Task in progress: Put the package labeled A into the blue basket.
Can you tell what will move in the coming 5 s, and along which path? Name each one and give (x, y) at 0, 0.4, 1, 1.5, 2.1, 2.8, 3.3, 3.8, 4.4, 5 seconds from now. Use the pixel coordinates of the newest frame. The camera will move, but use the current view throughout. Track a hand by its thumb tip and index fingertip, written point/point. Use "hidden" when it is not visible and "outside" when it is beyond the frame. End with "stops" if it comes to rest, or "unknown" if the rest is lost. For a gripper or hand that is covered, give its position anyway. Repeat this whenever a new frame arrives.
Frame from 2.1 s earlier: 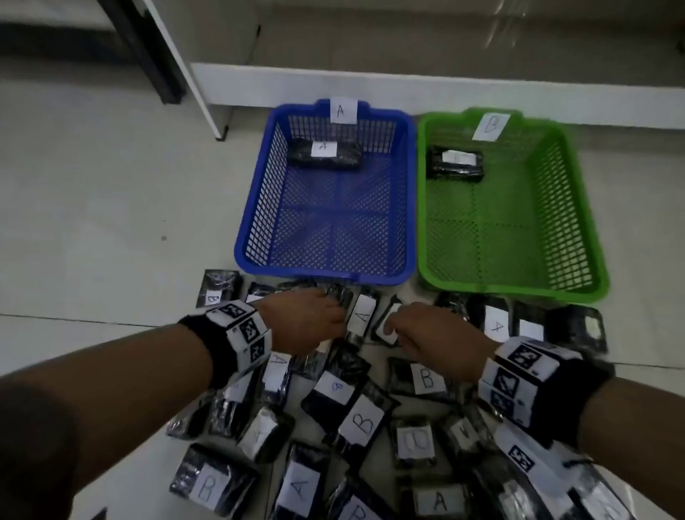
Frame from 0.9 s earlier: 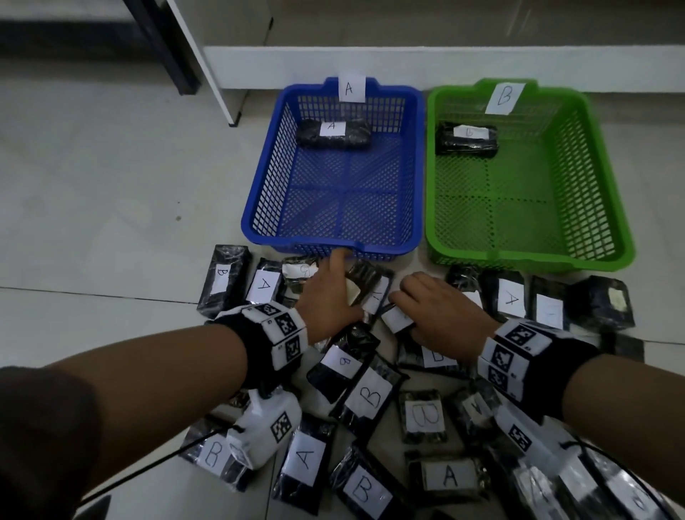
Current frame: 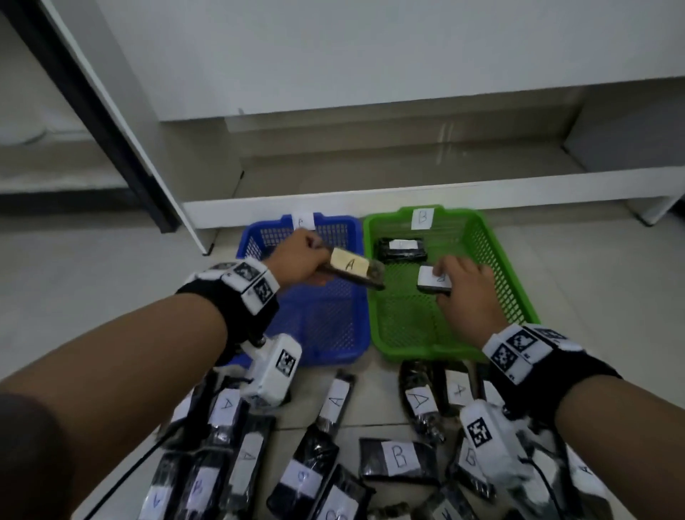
long package with yellow A label: (354, 266) (287, 296) (317, 326) stops
small black package labeled B: (433, 280) (426, 289) (415, 318) (419, 320) stops
slim black package labeled A: (335, 400) (335, 400) (335, 400) (335, 400) (335, 400) (318, 367) (322, 347) (318, 354) stops
small dark package with torn white label: (265, 386) (265, 386) (265, 386) (265, 386) (265, 386) (267, 353) (238, 306) (322, 310) (470, 322) (465, 328)
left hand: (330, 254)/(322, 249) (279, 302)/(270, 302) (301, 338)/(297, 331) (225, 302)/(219, 291) (263, 403)/(276, 361) (256, 367)/(261, 320) (240, 323)/(219, 275) (325, 325)/(303, 264) (345, 360)/(374, 329) (364, 367)/(385, 334)
right hand: (442, 294)/(435, 276) (432, 308)/(432, 288) (418, 329)/(425, 319) (375, 294)/(374, 283) (349, 411)/(326, 379) (332, 375)/(328, 354) (352, 331)/(336, 331) (325, 307)/(320, 282) (484, 321)/(487, 305) (471, 320)/(491, 337)

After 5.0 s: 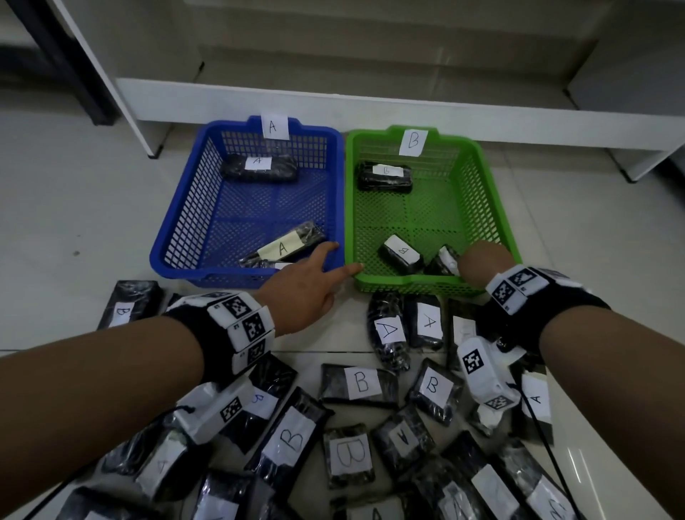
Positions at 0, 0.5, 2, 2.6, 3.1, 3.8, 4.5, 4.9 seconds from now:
flat black package with blue B: (259, 400) (259, 400) (377, 183) (405, 216) (403, 217) stops
rounded black package labeled A: (389, 330) (385, 331) (475, 214) (501, 233) (361, 182) (224, 237) (231, 242) (231, 242)
long glossy package labeled B: (127, 309) (127, 309) (127, 309) (127, 309) hidden hidden (126, 323) (119, 331)
left hand: (335, 292)/(361, 259) (296, 375)/(312, 345) (363, 183)/(341, 174) (393, 232)/(380, 226) (257, 208)/(259, 198) (200, 276)/(209, 265) (140, 311)/(144, 271) (121, 323)/(126, 290)
right hand: (452, 254)/(472, 272) (389, 323)/(382, 308) (467, 251)/(487, 214) (493, 262)/(512, 233) (365, 210)/(374, 178) (251, 243)/(237, 227) (170, 281)/(167, 281) (165, 347)/(199, 291)

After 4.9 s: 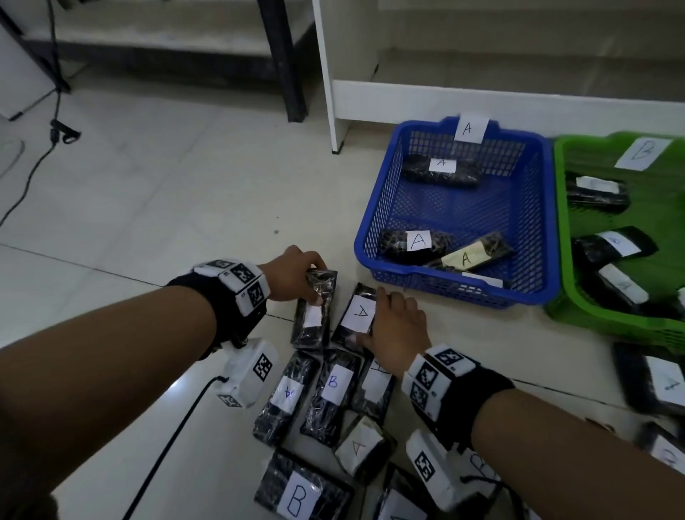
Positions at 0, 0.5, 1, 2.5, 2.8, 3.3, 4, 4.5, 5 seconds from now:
long glossy package labeled B: (315, 309) (305, 262) (376, 179) outside outside outside stops
black package labeled A: (359, 315) (355, 297) (509, 199) (450, 212) stops
wide black package labeled B: (565, 428) (565, 428) (565, 428) (565, 428) (565, 428) (565, 428) (575, 425) (640, 320) (647, 280)
black package labeled A: (655, 380) (655, 380) (655, 380) (655, 380) (655, 380) (655, 380) (636, 380) outside outside
left hand: (320, 302)/(321, 273) (300, 237)/(318, 222) (353, 172)/(347, 167) (578, 335)/(574, 293) (571, 334)/(586, 290) (578, 441)/(598, 390) (558, 440)/(567, 399) (617, 349)/(622, 294) (614, 291)/(651, 249)
right hand: (350, 332)/(380, 285) (362, 303)/(350, 259) (521, 201)/(539, 183) outside outside outside (639, 407)/(641, 350) outside outside

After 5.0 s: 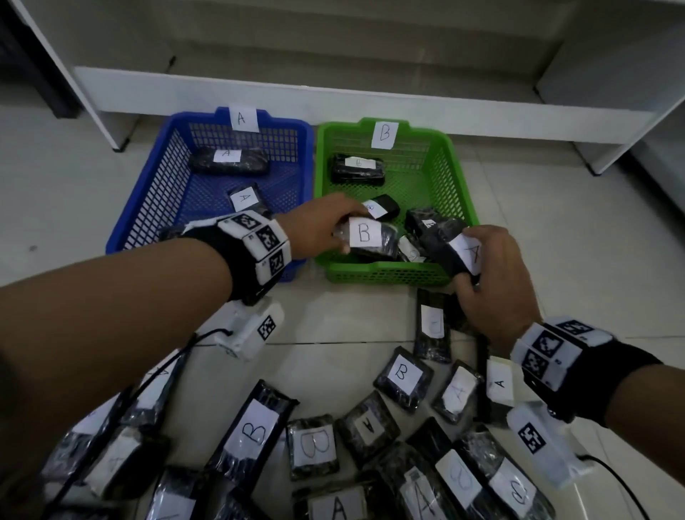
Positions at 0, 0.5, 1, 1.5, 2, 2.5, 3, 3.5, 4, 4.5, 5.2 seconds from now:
wide black package labeled B: (366, 235) (360, 250) stops
black package labeled A: (456, 250) (429, 224) (248, 193) (267, 218) (273, 222) stops
long flat package labeled A: (156, 384) (156, 384) (156, 384) (156, 384) (156, 384) (161, 386) (201, 292) (195, 186) (192, 193) (200, 203) (192, 202)
large flat black package labeled B: (253, 431) (253, 431) (253, 431) (253, 431) (253, 431) (251, 424) (294, 299) (387, 172) (397, 198) (395, 210) (389, 195)
left hand: (346, 249)/(366, 209) (349, 236)/(361, 214) (183, 272)/(187, 267) (180, 269)/(197, 260) (164, 360)/(202, 340) (162, 376)/(191, 340) (195, 273)/(214, 257) (167, 187)/(170, 172) (168, 192)/(163, 181) (207, 225)/(210, 201) (208, 212)/(196, 173)
right hand: (466, 269)/(465, 234) (430, 244)/(441, 210) (264, 215)/(249, 185) (277, 227)/(283, 223) (244, 401)/(223, 354) (280, 415)/(242, 392) (306, 301)/(295, 269) (371, 195)/(405, 164) (388, 228)/(424, 208) (393, 231)/(407, 215) (361, 213)/(378, 202)

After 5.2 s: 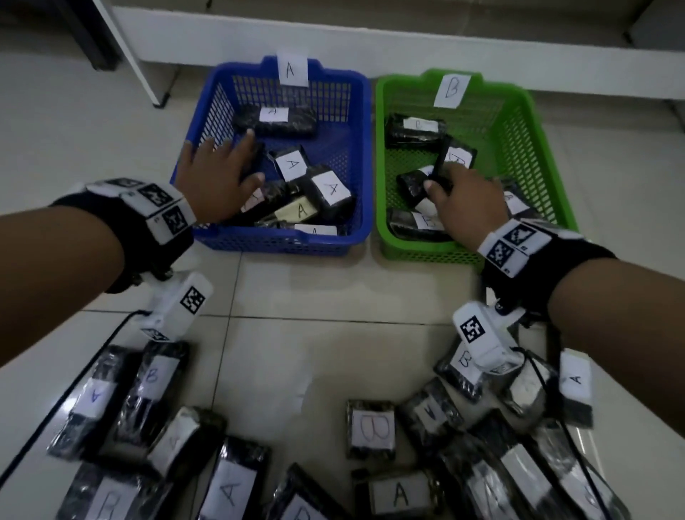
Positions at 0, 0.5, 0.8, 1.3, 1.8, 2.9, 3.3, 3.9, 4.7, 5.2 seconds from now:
small square package labeled A: (429, 413) (429, 413) (429, 413) (434, 422) (436, 379) (244, 162) (270, 175) stops
large glossy package with red A: (482, 485) (482, 485) (482, 485) (475, 493) (491, 459) (334, 109) (339, 121) (319, 142) (332, 140) (332, 140)
narrow package with blue A: (93, 400) (93, 400) (93, 400) (93, 400) (93, 400) (93, 400) (93, 400) (93, 400) (102, 400) (153, 344)
narrow glossy package with blue B: (153, 388) (153, 388) (153, 388) (153, 388) (153, 388) (153, 388) (153, 388) (153, 388) (160, 389) (195, 298)
left hand: (259, 175)/(247, 132) (381, 301)/(403, 283) (420, 397)/(441, 375) (421, 422)/(461, 393) (429, 382)/(428, 361) (231, 168)/(222, 147) (256, 179)/(248, 158) (228, 180)/(228, 142) (113, 401)/(140, 346) (157, 319)/(155, 302)
right hand: (427, 181)/(444, 168) (454, 316)/(455, 284) (503, 516)/(474, 421) outside/(459, 428) (496, 477)/(472, 417) (326, 104)/(349, 111) (325, 131)/(344, 127) (279, 149)/(312, 120) (179, 379)/(154, 347) (238, 293)/(217, 278)

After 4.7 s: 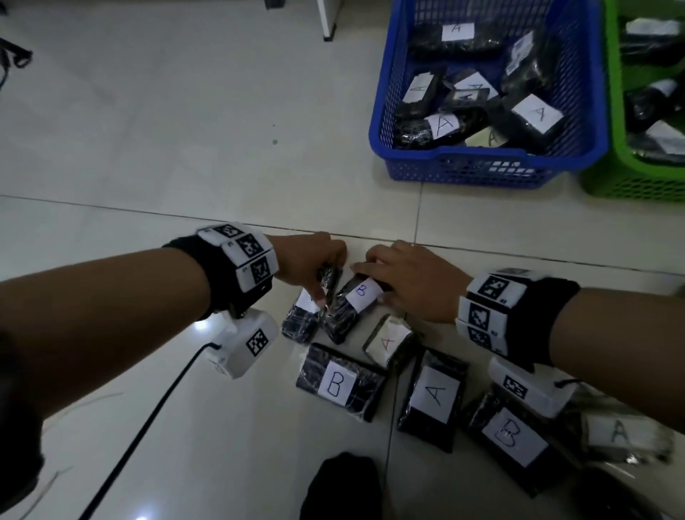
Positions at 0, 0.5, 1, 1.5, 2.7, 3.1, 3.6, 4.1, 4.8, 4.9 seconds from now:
narrow package with blue A: (309, 305) (361, 260) (557, 52) (468, 46) (473, 64) stops
narrow glossy package with blue B: (356, 302) (411, 218) outside outside outside stops
small chunky package with red A: (391, 342) (391, 342) (391, 342) (391, 342) (391, 342) (395, 345) (395, 307) (430, 85) (437, 121) (440, 124)
wide flat black package labeled A: (433, 397) (433, 397) (433, 397) (433, 397) (433, 397) (431, 399) (439, 359) (531, 64) (507, 78) (509, 79)
left hand: (326, 305)/(338, 264) (370, 238)/(366, 222) (527, 48)/(508, 30) (466, 54)/(436, 68) (430, 246)/(423, 230) (382, 366)/(405, 318) (395, 322)/(419, 288) (436, 78)/(420, 63) (435, 107)/(409, 104) (437, 107)/(405, 105)
right hand: (378, 294)/(353, 265) (455, 216)/(439, 199) outside outside (526, 177)/(517, 156) (415, 387)/(418, 324) (436, 363)/(430, 315) (551, 57)/(564, 48) (503, 94)/(525, 92) (491, 113)/(542, 69)

